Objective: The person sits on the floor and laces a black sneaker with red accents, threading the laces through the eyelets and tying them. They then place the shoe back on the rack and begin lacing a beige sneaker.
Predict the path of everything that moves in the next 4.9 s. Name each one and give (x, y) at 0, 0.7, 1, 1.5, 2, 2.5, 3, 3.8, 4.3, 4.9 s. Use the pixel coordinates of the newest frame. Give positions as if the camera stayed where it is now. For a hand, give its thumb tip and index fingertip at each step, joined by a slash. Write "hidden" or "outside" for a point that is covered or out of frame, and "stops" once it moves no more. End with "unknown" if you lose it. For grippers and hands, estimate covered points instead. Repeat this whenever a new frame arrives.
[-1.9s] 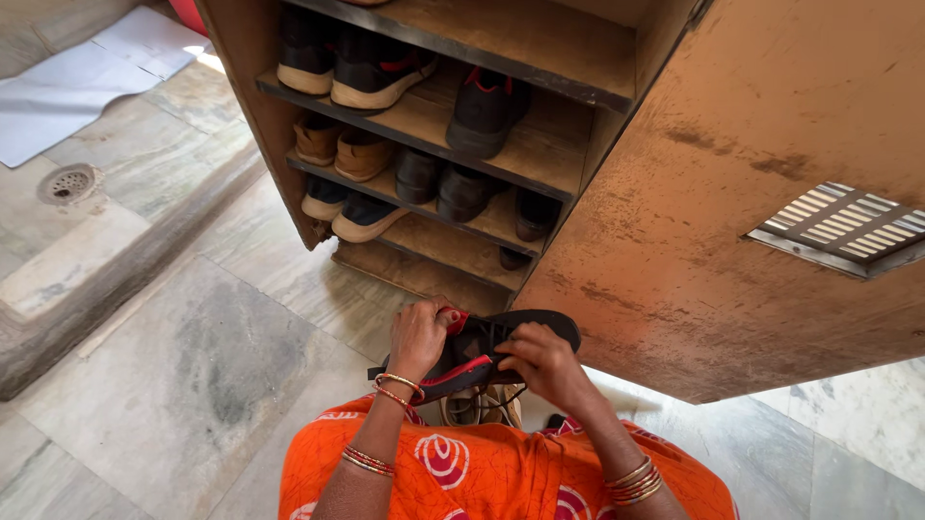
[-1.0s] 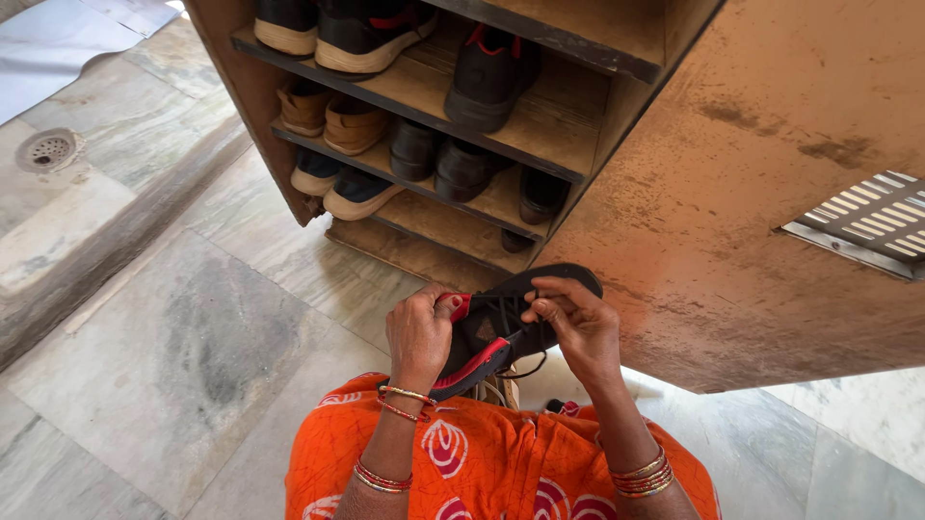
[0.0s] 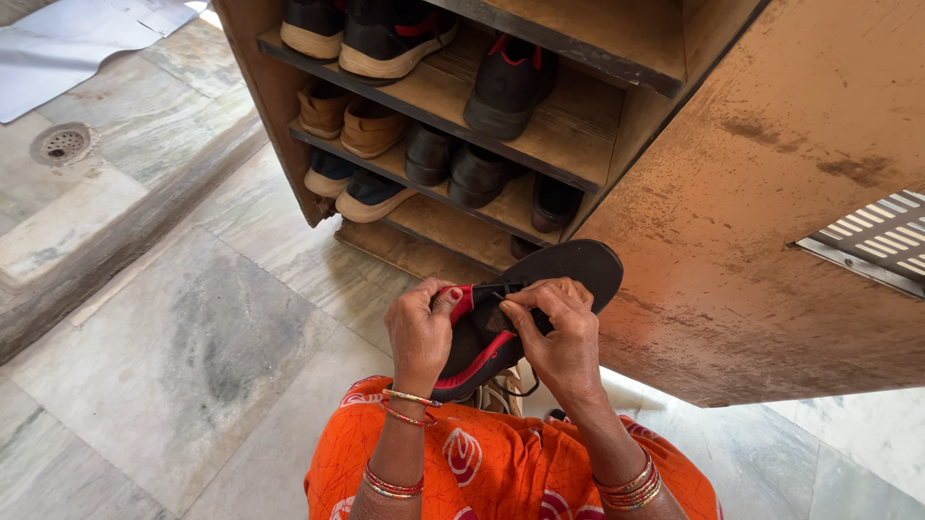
black sneaker with red lining: (503, 318) (513, 321) (513, 321) (514, 320) (509, 330) (518, 339) (520, 352) (511, 379) (500, 381) (499, 389)
black shoelace: (494, 290) (505, 298) (505, 299) (507, 300) (508, 301) (520, 310) (517, 404) (510, 373) (574, 316) (626, 324)
left hand: (458, 287)/(452, 289) (480, 295)/(474, 292) (484, 297)/(479, 297) (490, 297)/(486, 296) (493, 299)/(487, 302) (497, 309)/(498, 306) (504, 321)/(508, 318) (494, 335)/(497, 333) (494, 332)/(490, 333) (494, 340)/(490, 344)
right hand: (506, 307)/(512, 305) (503, 314)/(511, 310) (505, 314)/(512, 312) (507, 317)/(512, 302) (516, 320)/(510, 309) (518, 320)/(526, 299) (522, 345)/(522, 296) (513, 342)/(510, 327) (703, 288)/(708, 293) (875, 301)/(882, 301)

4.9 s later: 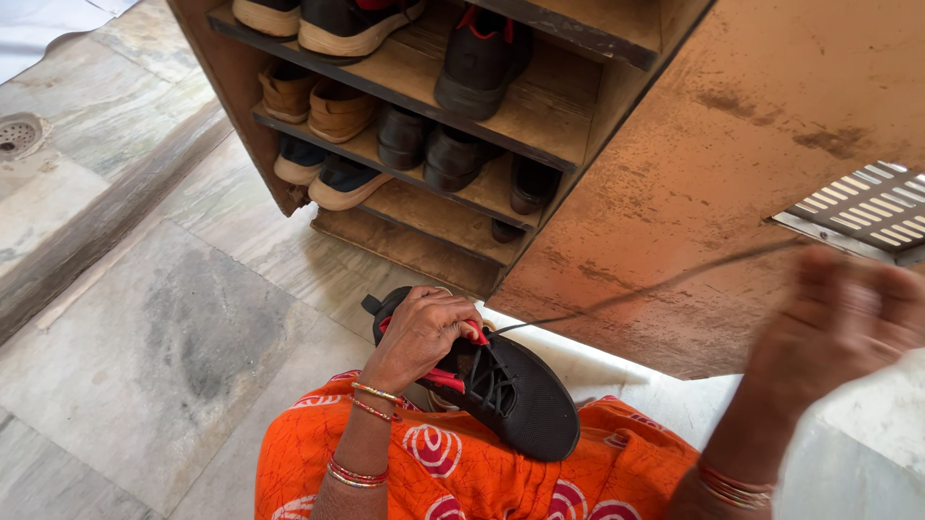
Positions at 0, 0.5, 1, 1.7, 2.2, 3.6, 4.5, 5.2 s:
black sneaker with red lining: (483, 376) (485, 379) (492, 381) (487, 372) (450, 325) (472, 357) (505, 350) (490, 361)
black shoelace: (607, 303) (495, 375) (498, 378) (495, 359) (557, 298) (485, 345) (531, 326) (512, 343)
left hand: (476, 327)/(472, 331) (480, 332)/(475, 332) (478, 333)/(476, 336) (468, 319)/(470, 321) (436, 298)/(432, 288) (475, 312)/(479, 310) (473, 320)/(486, 316) (481, 332)/(483, 327)
right hand: (852, 269)/(858, 269) (498, 349)/(489, 335) (497, 332)/(493, 320) (516, 340)/(514, 329) (667, 302)/(663, 297) (498, 346)/(489, 335) (539, 295)/(531, 289) (508, 314)/(503, 308)

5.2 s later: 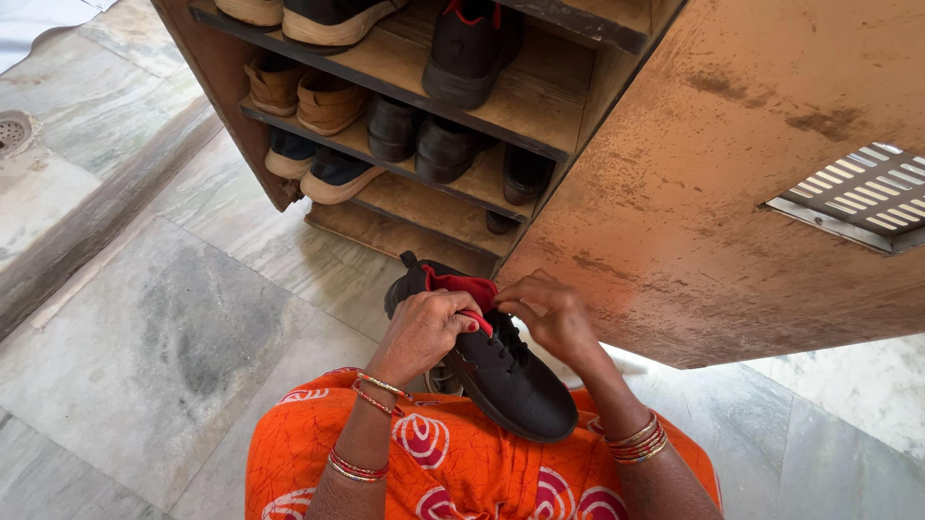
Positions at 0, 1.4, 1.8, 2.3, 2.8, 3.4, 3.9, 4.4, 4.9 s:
black sneaker with red lining: (486, 354) (468, 334) (472, 316) (449, 269) (472, 277) (467, 280) (471, 298) (477, 306) (470, 329)
black shoelace: (507, 335) (485, 316) (481, 288) (440, 344) (447, 343) (451, 347) (434, 420) (438, 411) (443, 410)
left hand: (476, 324)/(478, 319) (460, 307)/(464, 304) (452, 294)/(452, 289) (422, 273)/(424, 263) (447, 286)/(454, 273) (447, 286)/(451, 274) (450, 291)/(463, 278) (466, 301)/(476, 290) (448, 311)/(439, 283)
right hand: (504, 306)/(499, 300) (473, 332)/(480, 311) (456, 340)/(460, 333) (428, 422)/(422, 412) (469, 317)/(466, 312) (466, 329)/(466, 325) (488, 310)/(485, 282) (481, 313)/(489, 302) (497, 318)/(492, 317)

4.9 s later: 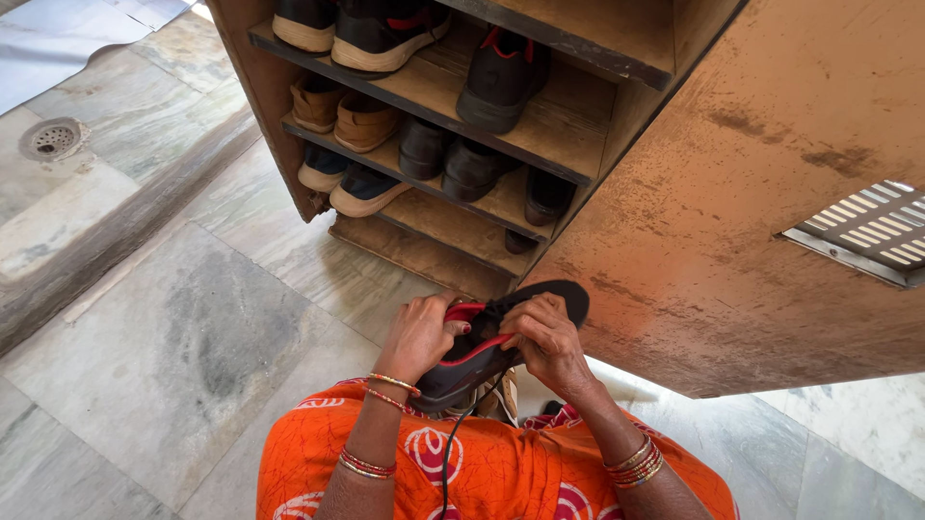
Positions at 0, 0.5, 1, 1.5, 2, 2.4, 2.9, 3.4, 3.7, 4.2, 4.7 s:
black sneaker with red lining: (486, 344) (495, 321) (499, 313) (495, 302) (492, 303) (486, 301) (489, 314) (494, 343) (491, 344) (496, 358) (493, 354)
black shoelace: (457, 422) (475, 402) (501, 371) (511, 365) (568, 340) (614, 392) (614, 399) (522, 328) (500, 310) (494, 321) (486, 321)
left hand: (466, 325)/(458, 299) (450, 303)/(451, 292) (451, 303)/(451, 290) (449, 291)/(451, 285) (438, 287)/(445, 278) (438, 283)/(441, 274) (450, 292)/(446, 289) (467, 310)/(465, 300) (461, 310)/(460, 306) stops
right hand: (512, 334)/(508, 333) (504, 328)/(522, 305) (508, 332)/(519, 333) (516, 333)/(520, 336) (621, 353)/(605, 347) (744, 472)/(735, 456) (762, 462)/(751, 447) (507, 300)/(499, 287) (509, 305)/(507, 298) (487, 329)/(490, 323) (483, 331)/(486, 329)

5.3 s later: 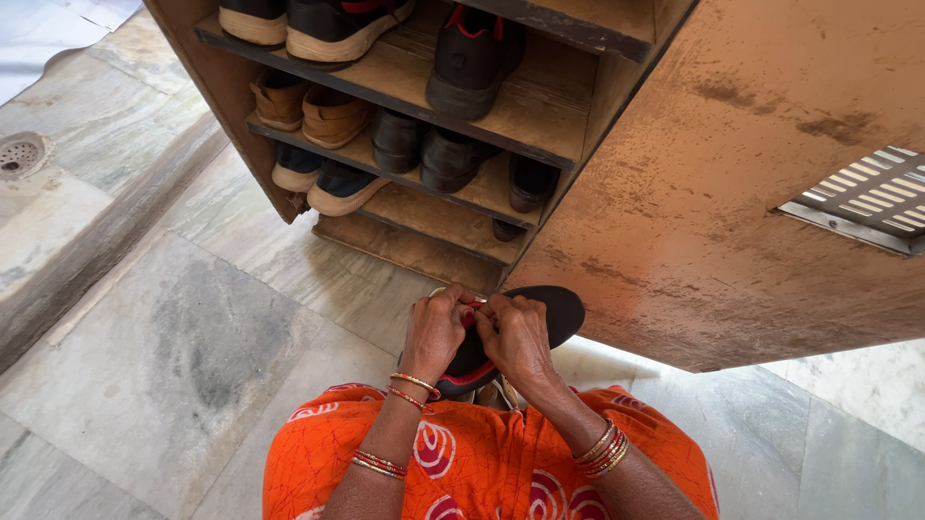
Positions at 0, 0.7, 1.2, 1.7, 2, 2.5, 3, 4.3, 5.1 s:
black sneaker with red lining: (488, 339) (487, 336) (489, 337) (488, 340) (487, 339) (489, 351) (494, 362) (492, 369) (489, 361)
black shoelace: (478, 306) (486, 301) (480, 304) (477, 307) (473, 307) (479, 312) (483, 325) (497, 349) (484, 325)

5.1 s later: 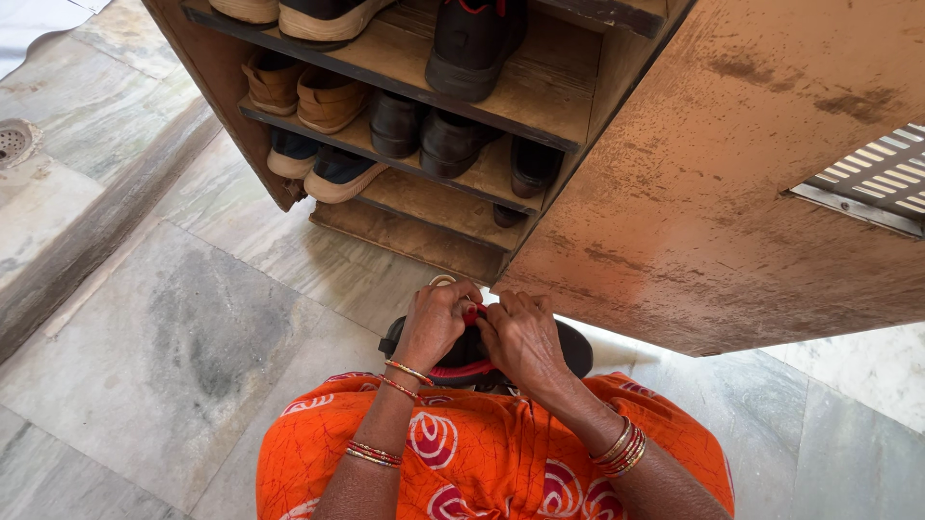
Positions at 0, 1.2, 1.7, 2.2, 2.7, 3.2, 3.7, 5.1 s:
black sneaker with red lining: (488, 351) (505, 375) (494, 373) (492, 369) (486, 361) (497, 373) (504, 380) (517, 339)
black shoelace: (483, 315) (496, 302) (598, 271) (497, 364) (485, 348) (500, 361) (501, 368) (523, 334)
left hand: (467, 305)/(476, 299) (470, 310)/(484, 313) (466, 311)/(477, 313) (458, 308)/(474, 312) (457, 303)/(472, 305) (464, 309)/(478, 312) (466, 312)/(478, 315) (478, 326)/(484, 316)
right hand: (481, 324)/(492, 321) (525, 287)/(524, 284) (737, 225)/(736, 235) (535, 284)/(532, 275) (495, 336)/(495, 325) (509, 339)/(499, 328) (501, 340)/(491, 329) (519, 292)/(529, 307)

